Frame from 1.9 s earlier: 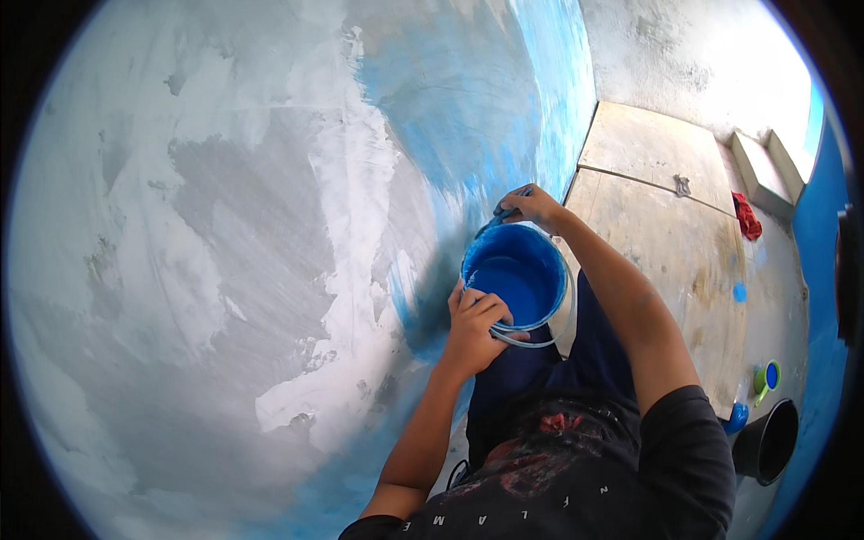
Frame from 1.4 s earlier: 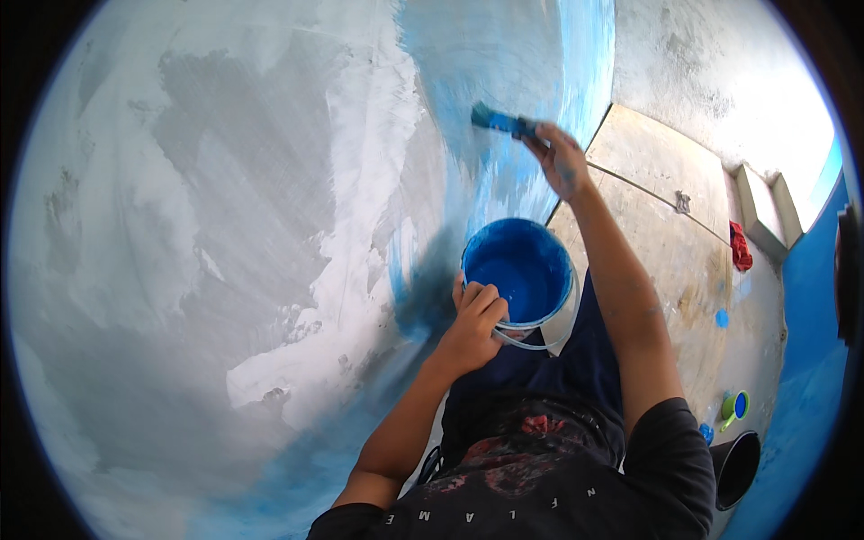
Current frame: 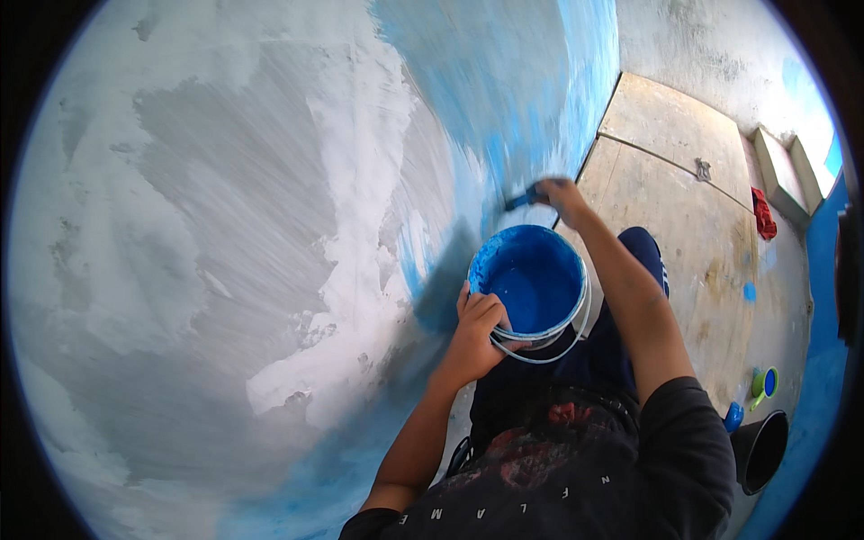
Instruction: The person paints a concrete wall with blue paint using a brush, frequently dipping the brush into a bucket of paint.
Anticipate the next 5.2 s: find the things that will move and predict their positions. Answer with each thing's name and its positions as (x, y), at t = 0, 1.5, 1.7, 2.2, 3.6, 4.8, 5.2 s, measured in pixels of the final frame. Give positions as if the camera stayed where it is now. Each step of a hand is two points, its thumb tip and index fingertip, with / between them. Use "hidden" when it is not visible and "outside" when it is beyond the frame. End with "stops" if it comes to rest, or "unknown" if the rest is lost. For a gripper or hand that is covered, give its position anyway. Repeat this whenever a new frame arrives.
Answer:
blue paintbrush: (529, 197) (508, 197) (492, 182) (488, 153) (489, 136) (524, 137) (540, 180)
left hand: (526, 344)/(500, 331) (542, 338)/(519, 322) (535, 338)/(512, 324) (541, 337)/(520, 322) (537, 339)/(510, 324) (529, 345)/(503, 333) (531, 339)/(509, 326)
right hand: (534, 180)/(527, 186) (520, 188)/(512, 194) (501, 167)/(495, 172) (510, 148)/(492, 148) (509, 131)/(500, 125) (547, 139)/(536, 138) (552, 173)/(548, 173)

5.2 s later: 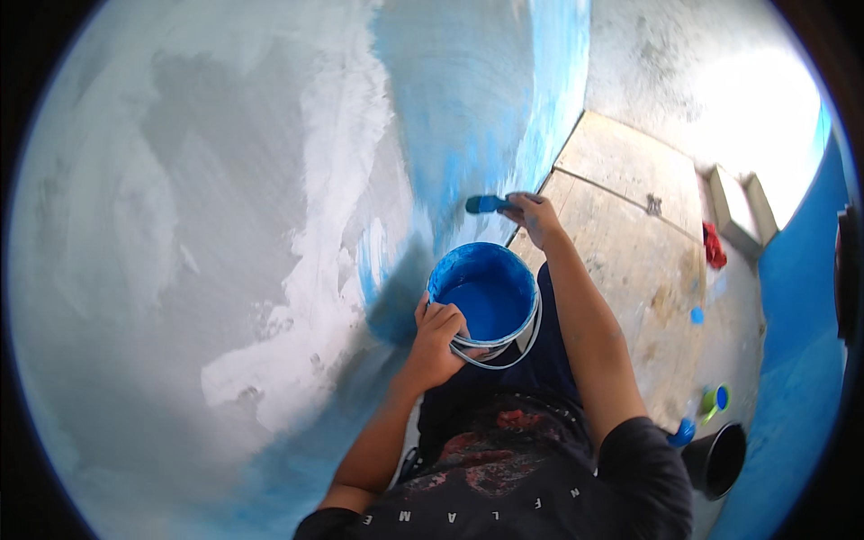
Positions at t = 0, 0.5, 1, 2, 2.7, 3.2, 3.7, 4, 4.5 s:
white bucket of blue paint: (483, 297) (497, 297) (503, 311) (493, 294) (508, 331) (435, 376) (378, 402) (367, 403) (373, 392)
blue paintbrush: (499, 204) (519, 267) (509, 292) (515, 264) (569, 231) (527, 228) (416, 179) (452, 217) (443, 222)
left hand: (483, 350)/(461, 336) (497, 351)/(479, 338) (502, 361)/(489, 351) (503, 341)/(486, 327) (509, 277)/(491, 270) (378, 271)/(360, 265) (299, 313)/(278, 311) (290, 317)/(271, 314) (285, 297)/(283, 306)
right hand: (511, 197)/(507, 197) (525, 265)/(523, 251) (512, 298)/(509, 283) (523, 271)/(523, 257) (606, 240)/(598, 233) (554, 224)/(549, 218) (439, 189)/(432, 185) (460, 197)/(455, 202) (461, 214)/(456, 214)

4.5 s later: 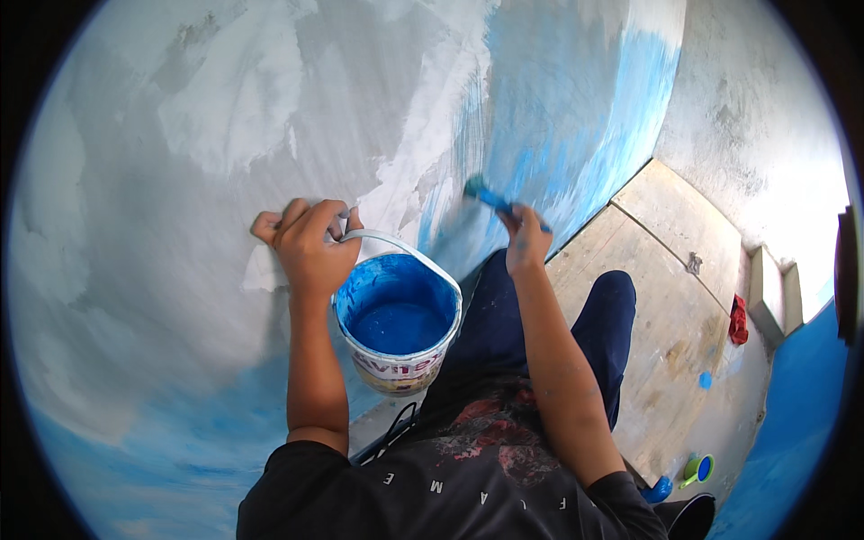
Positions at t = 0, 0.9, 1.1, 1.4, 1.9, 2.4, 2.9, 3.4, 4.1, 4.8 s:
blue paintbrush: (502, 205) (503, 242) (505, 158) (508, 145) (508, 112) (514, 142) (538, 19) (501, 239) (482, 241) (513, 237)
left hand: (350, 213)/(347, 216) (349, 208)/(343, 221) (349, 210)/(343, 221) (348, 210)/(343, 222) (355, 214)/(351, 225) (361, 212)/(356, 223) stops
right hand: (520, 203)/(515, 202) (514, 230)/(508, 232) (519, 147)/(516, 152) (523, 144)/(512, 143) (519, 98)/(516, 105) (534, 144)/(524, 144) (555, 23)/(538, 25) (513, 226)/(505, 230) (483, 230)/(479, 232) (515, 227)/(509, 227)

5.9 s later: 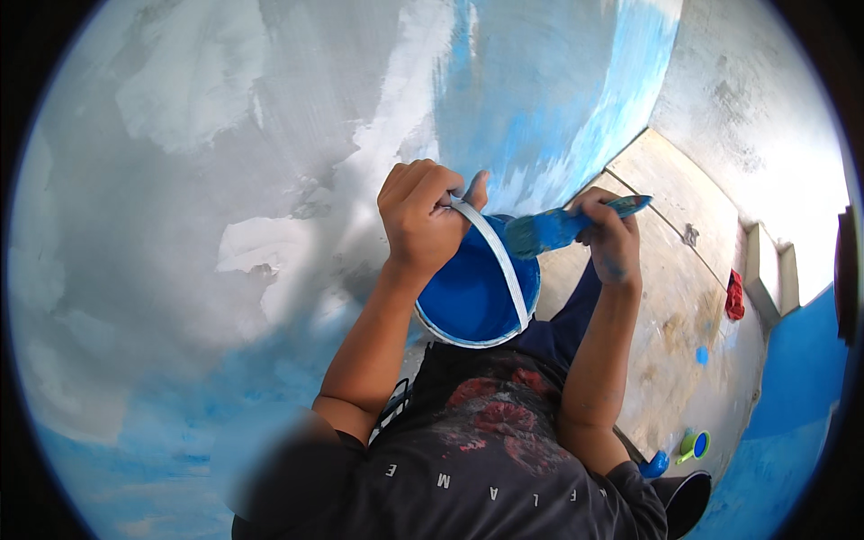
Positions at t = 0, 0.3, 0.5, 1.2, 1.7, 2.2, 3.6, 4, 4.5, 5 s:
white bucket of blue paint: (478, 283) (515, 298) (518, 300) (515, 296) (509, 286) (504, 282) (402, 292) stops
blue paintbrush: (572, 223) (554, 244) (544, 237) (540, 235) (537, 234) (532, 227) (490, 233) (497, 47) outside outside
left hand: (480, 183)/(457, 195) (547, 220)/(527, 223) (558, 226)/(541, 231) (539, 227)/(523, 230) (519, 226)/(499, 228) (487, 219)/(460, 221) (381, 179)/(347, 191) (371, 175)/(337, 181) (381, 176)/(330, 127) (370, 181)/(330, 121)
right hand: (585, 204)/(572, 207) (538, 265)/(538, 255) (532, 267)/(536, 259) (518, 265)/(517, 258) (541, 246)/(536, 234) (530, 235)/(530, 222) (520, 235)/(506, 229) (518, 46)/(508, 40) outside outside

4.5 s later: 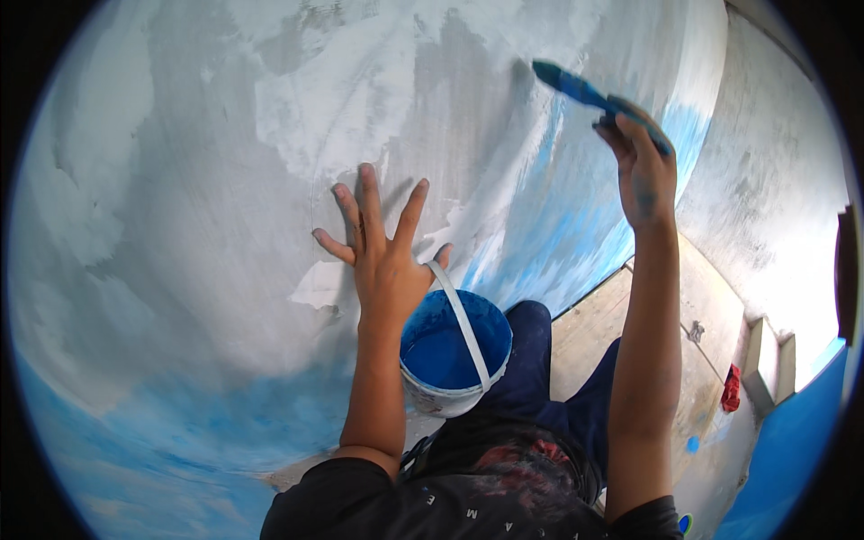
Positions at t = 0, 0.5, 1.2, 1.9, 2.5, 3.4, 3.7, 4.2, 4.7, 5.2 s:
blue paintbrush: (601, 103) (603, 89) (610, 91) (597, 124) (576, 142) (546, 177) (552, 167) (544, 203) (546, 220) (572, 195)
left hand: (452, 248)/(421, 192) (439, 250)/(422, 186) (439, 267)/(437, 209) unknown
right hand: (618, 117)/(607, 104) (611, 100)/(597, 94) (617, 99)/(605, 94) (606, 118)/(596, 116) (580, 143)/(571, 139) (552, 164)/(542, 161) (555, 168)/(543, 161) (552, 197)/(541, 202) (553, 210)/(542, 214) (584, 181)/(570, 184)

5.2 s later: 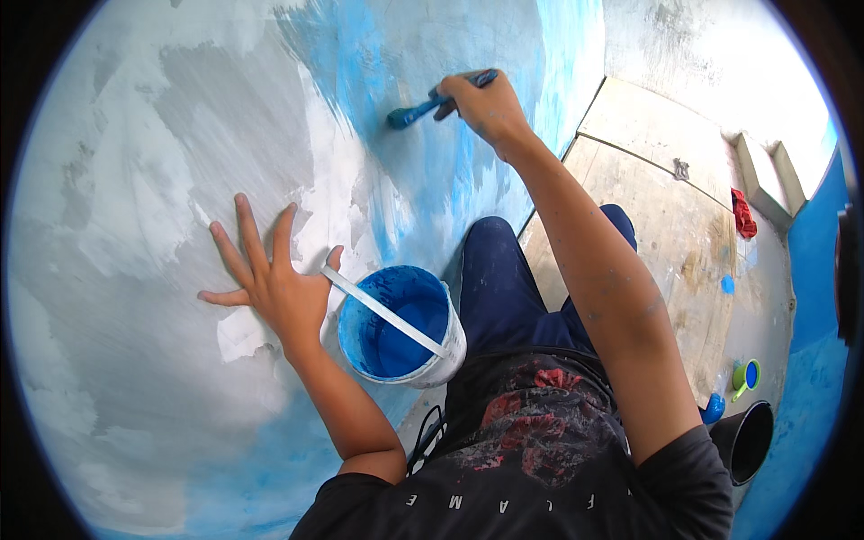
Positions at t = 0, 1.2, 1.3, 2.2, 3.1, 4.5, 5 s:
white bucket of blue paint: (401, 325) (404, 329) (405, 329) (408, 326) (399, 331) (398, 335) (424, 311)
blue paintbrush: (439, 100) (394, 169) (394, 184) (447, 234) (403, 87) (403, 173) (541, 115)
left hand: (334, 245)/(295, 212) (332, 253)/(293, 217) (332, 250)/(291, 215) (329, 248)/(291, 211) (337, 255)/(301, 219) (348, 250)/(317, 220) (391, 218)/(366, 201)
right hand: (442, 78)/(432, 89) (398, 181)/(386, 168) (400, 202)/(391, 188) (451, 224)/(444, 225) (414, 77)/(396, 85) (400, 152)/(400, 169) (555, 94)/(537, 105)

